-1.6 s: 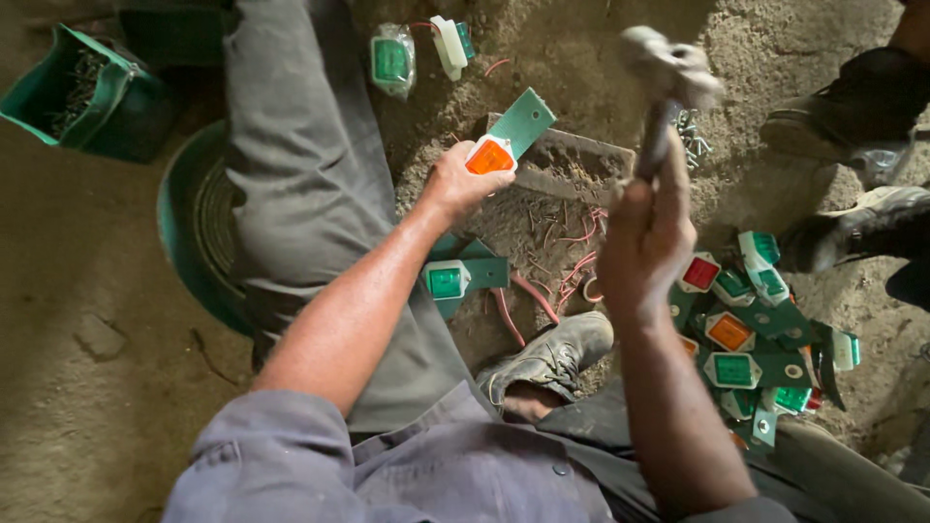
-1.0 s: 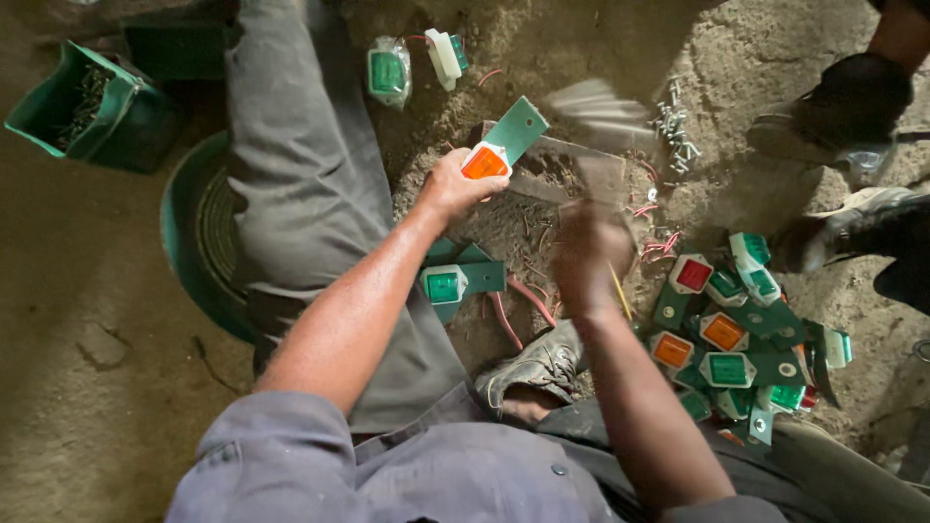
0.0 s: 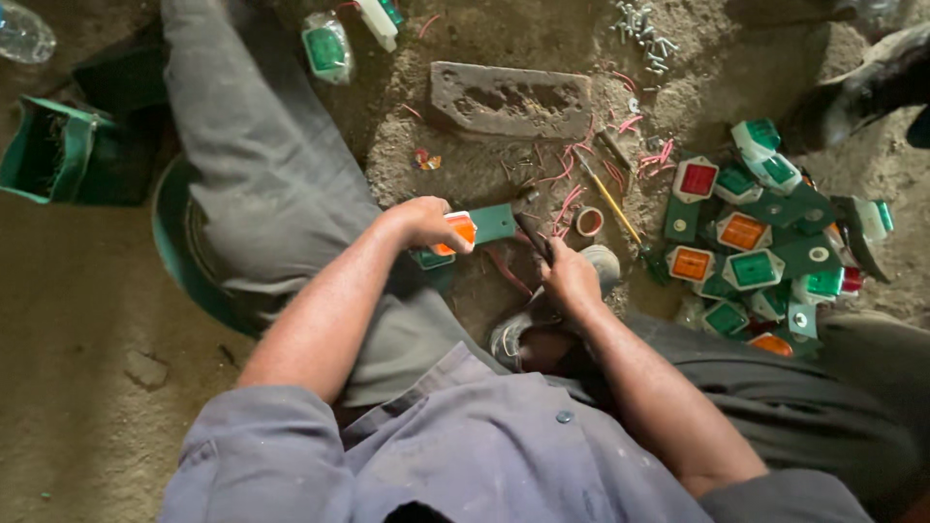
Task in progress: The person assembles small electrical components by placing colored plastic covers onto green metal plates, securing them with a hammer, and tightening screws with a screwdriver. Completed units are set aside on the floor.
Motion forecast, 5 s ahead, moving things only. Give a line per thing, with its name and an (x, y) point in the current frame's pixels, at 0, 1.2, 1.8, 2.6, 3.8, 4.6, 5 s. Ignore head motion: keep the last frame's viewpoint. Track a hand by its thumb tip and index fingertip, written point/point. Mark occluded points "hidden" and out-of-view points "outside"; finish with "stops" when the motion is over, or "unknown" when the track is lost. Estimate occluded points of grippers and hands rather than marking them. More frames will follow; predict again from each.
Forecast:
hammer: (539, 244) (520, 226) (519, 228) (525, 210) (536, 258) stops
green plate with holes: hidden (461, 131) (471, 108) (476, 92) (476, 92) (459, 154) (443, 135)
green light with white housing: (381, 17) (381, 17) (381, 17) (379, 17) (448, 156) hidden hidden
left hand: (464, 251)/(444, 233) (412, 126)/(412, 124) (440, 125)/(440, 114) (392, 23)/outside (452, 154)/(456, 148) (444, 142)/(438, 141) (437, 157)/(439, 152)
right hand: (542, 262)/(551, 246) (503, 229)/(510, 194) (506, 223)/(513, 191) (517, 213)/(526, 179) (512, 146)/(508, 112) (466, 157)/(464, 142) (466, 165)/(463, 136)

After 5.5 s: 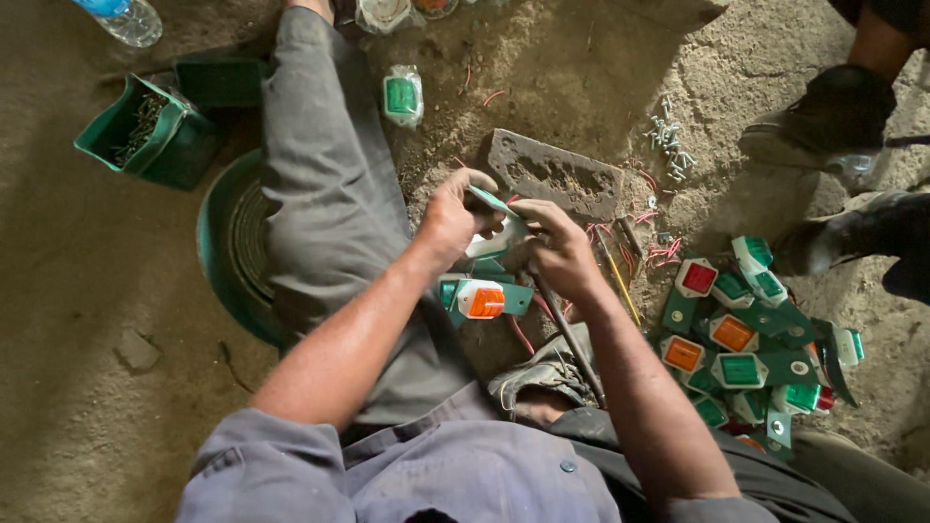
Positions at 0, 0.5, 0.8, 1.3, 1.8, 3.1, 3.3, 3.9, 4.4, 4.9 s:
green plate with holes: (494, 202) (510, 218) (537, 215) (506, 224) (517, 217) (508, 256) (509, 255) (507, 249) (513, 257) (512, 255)
green light with white housing: (491, 240) (491, 228) (533, 233) (509, 198) (515, 214) (527, 223) (526, 221) (524, 215) (534, 224) (534, 223)
left hand: (502, 214)/(495, 184) (512, 230)/(516, 206) (538, 260)/(535, 206) (512, 209)/(510, 180) (525, 220)/(504, 180) (531, 235)/(523, 199) (530, 231)/(521, 195) (527, 220)/(528, 198) (537, 238)/(530, 207) (536, 230)/(536, 206)
right hand: (529, 243)/(516, 207) (533, 205)/(536, 207) (582, 168)/(574, 174) (560, 202)/(576, 181) (499, 251)/(544, 196) (499, 263)/(552, 181) (499, 263)/(557, 179) (517, 268)/(578, 180) (502, 262)/(551, 191) (504, 261)/(548, 195)

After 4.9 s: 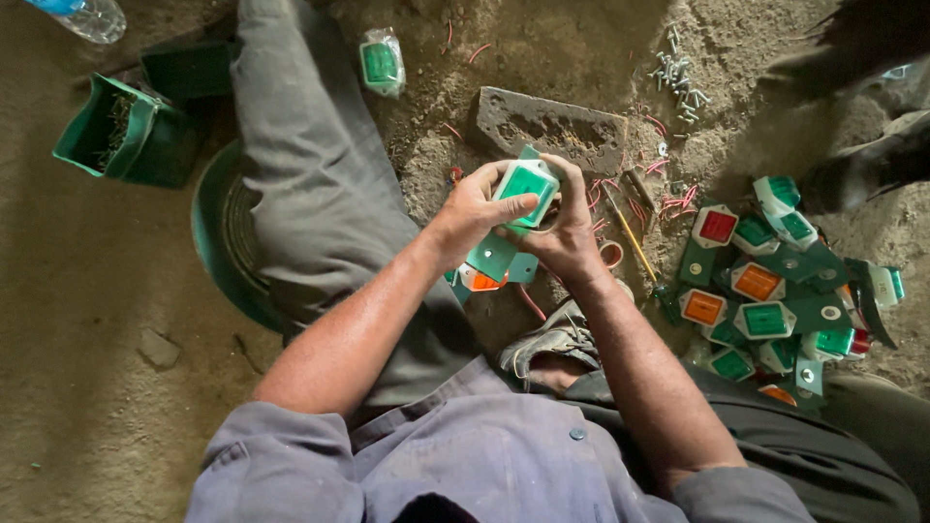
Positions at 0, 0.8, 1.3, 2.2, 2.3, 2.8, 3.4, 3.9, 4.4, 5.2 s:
hammer: (577, 292) (577, 292) (577, 292) (577, 292) (577, 292) (577, 292) (577, 292) (577, 292) (567, 264) (569, 138)
green plate with holes: (507, 228) (468, 164) (469, 177) (473, 175) (473, 177) (475, 179) (474, 180) (475, 179) (474, 175) (479, 180)
green light with white housing: (525, 193) (482, 131) (483, 150) (486, 146) (487, 148) stops
left hand: (530, 200)/(531, 171) (490, 135)/(486, 123) (490, 150)/(477, 135) (496, 149)/(481, 133) (497, 149)/(482, 133) (498, 151)/(484, 137) stops
right hand: (501, 234)/(542, 159) (603, 218)/(602, 209) (569, 207)/(570, 207) (571, 202)/(575, 199) (574, 200)/(576, 195) (566, 153)/(566, 139) (512, 129)/(507, 121) (504, 129)/(500, 115) (562, 267)/(582, 264) (549, 153)/(552, 118)

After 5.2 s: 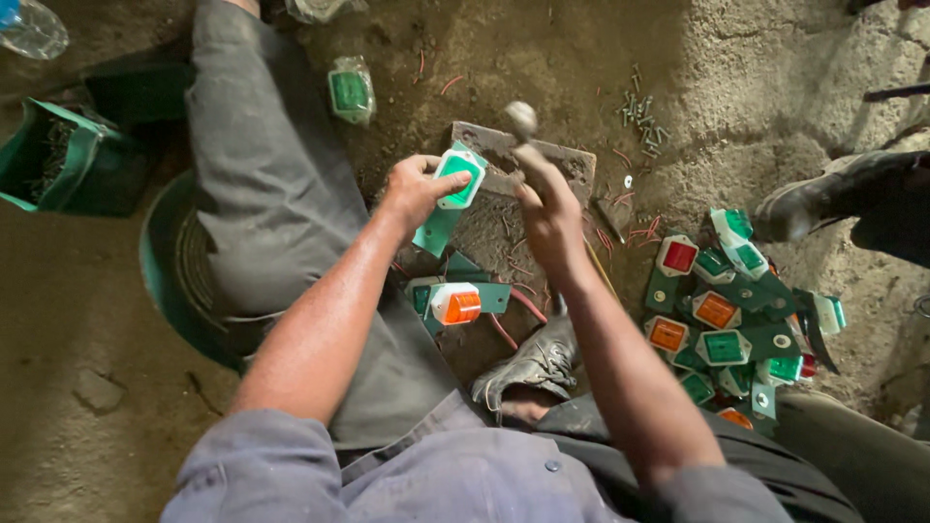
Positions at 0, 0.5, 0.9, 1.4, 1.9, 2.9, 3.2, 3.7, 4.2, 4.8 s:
hammer: (536, 182) (482, 125) (483, 123) (538, 183) (537, 153) (512, 173) (582, 128) (606, 146) (524, 278) (541, 293)
green plate with holes: (446, 208) (450, 212) (449, 212) (450, 215) (450, 213) (454, 216) (452, 215) (453, 212) (439, 194) (526, 198)
green light with white housing: (459, 179) (463, 182) (463, 182) (461, 184) (463, 180) (466, 186) (465, 183) (465, 180) (449, 161) (493, 185)
left hand: (467, 177)/(454, 167) (472, 184)/(449, 182) (472, 181)/(451, 178) (470, 181)/(452, 172) (472, 184)/(453, 172) (473, 186)/(461, 175) (473, 182)/(460, 171) (473, 184)/(456, 170) (459, 161)/(439, 128) (485, 194)/(475, 162)
right hand: (516, 186)/(519, 152) (483, 162)/(473, 153) (481, 161)/(472, 142) (534, 197)/(547, 149) (541, 189)/(553, 138) (513, 194)/(521, 164) (584, 190)/(605, 147) (598, 187)/(618, 155) (535, 292)/(529, 258) (549, 205)/(544, 196)

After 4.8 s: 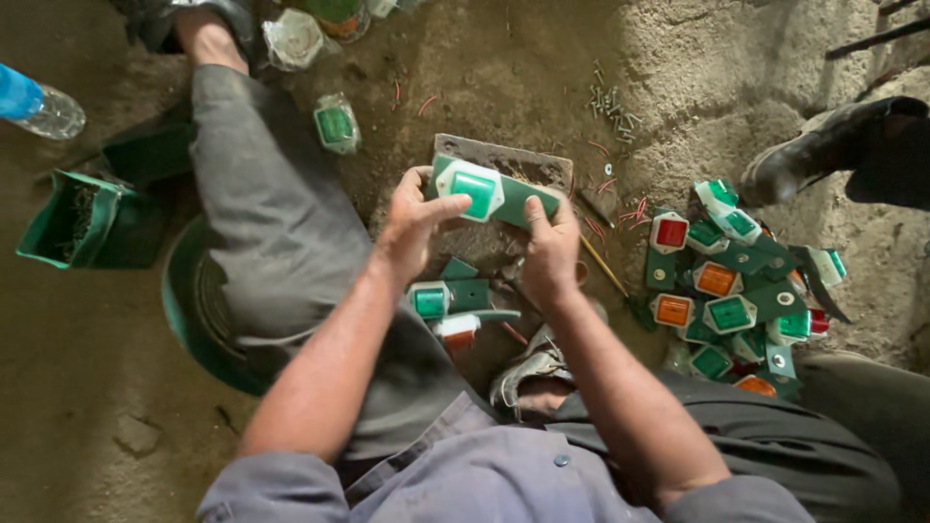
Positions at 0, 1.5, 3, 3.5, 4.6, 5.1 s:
green plate with holes: (504, 198) (470, 171) (424, 152) (441, 161) stops
green light with white housing: (471, 190) (459, 204) (411, 178) (429, 190) (438, 181) (436, 183)
left hand: (462, 199)/(451, 172) (461, 211)/(465, 185) (410, 184)/(413, 167) (436, 195)/(419, 164) (455, 190)/(429, 159) (450, 187)/(431, 165)
right hand: (528, 201)/(523, 193) (450, 239)/(471, 166) (525, 250)/(529, 248) (463, 169)/(460, 158) (452, 163)/(445, 152) (462, 170)/(454, 137)

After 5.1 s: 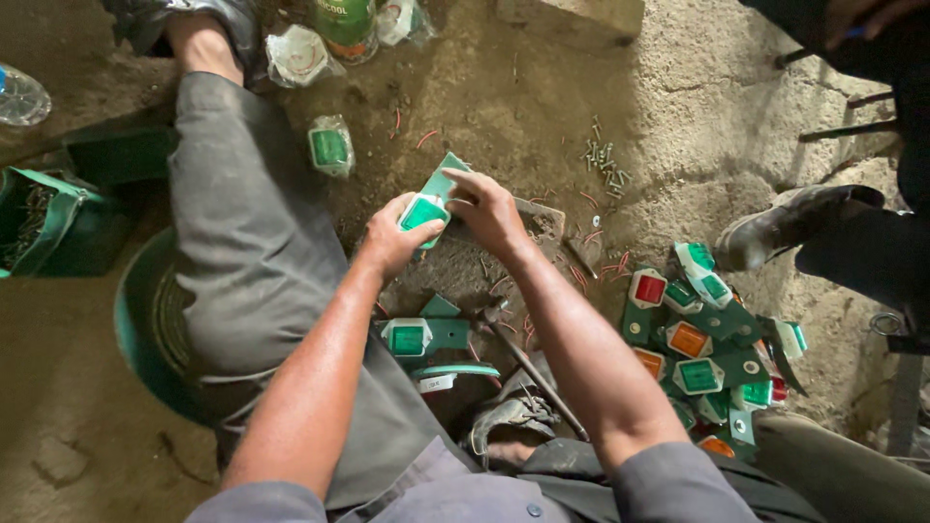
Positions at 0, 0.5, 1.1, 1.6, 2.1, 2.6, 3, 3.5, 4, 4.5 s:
hammer: (532, 370) (506, 329) (461, 245) (475, 198) (510, 194) (483, 219) (493, 249) (516, 328) (533, 380) (533, 380)
green plate with holes: (436, 192) (439, 182) (441, 191) (436, 189) (432, 190) (433, 196) (437, 200) (463, 209) (429, 214) (444, 279)
green light with white housing: (423, 218) (426, 206) (428, 218) (426, 216) (420, 217) (422, 222) (424, 226) (436, 233) (410, 238) (419, 285)
worn rectangular block: (529, 221) (529, 221) (529, 221) (529, 221) (529, 221) (529, 221) (529, 221) (529, 221) (508, 235) (491, 214)
left hand: (439, 225)/(419, 197) (443, 222)/(421, 189) (445, 229)/(408, 194) (444, 227)/(405, 192) (442, 226)/(407, 191) (440, 228)/(406, 192) (443, 233)/(428, 210) (448, 247)/(440, 209) (430, 241)/(411, 202) (424, 309)/(423, 269)
right hand: (452, 209)/(448, 174) (505, 332)/(514, 321) (506, 231)/(510, 191) (523, 211)/(532, 166) (527, 217)/(543, 179) (493, 219)/(500, 179) (487, 256)/(495, 224) (510, 317)/(524, 306) (542, 263)/(551, 223) (542, 332)/(542, 310)

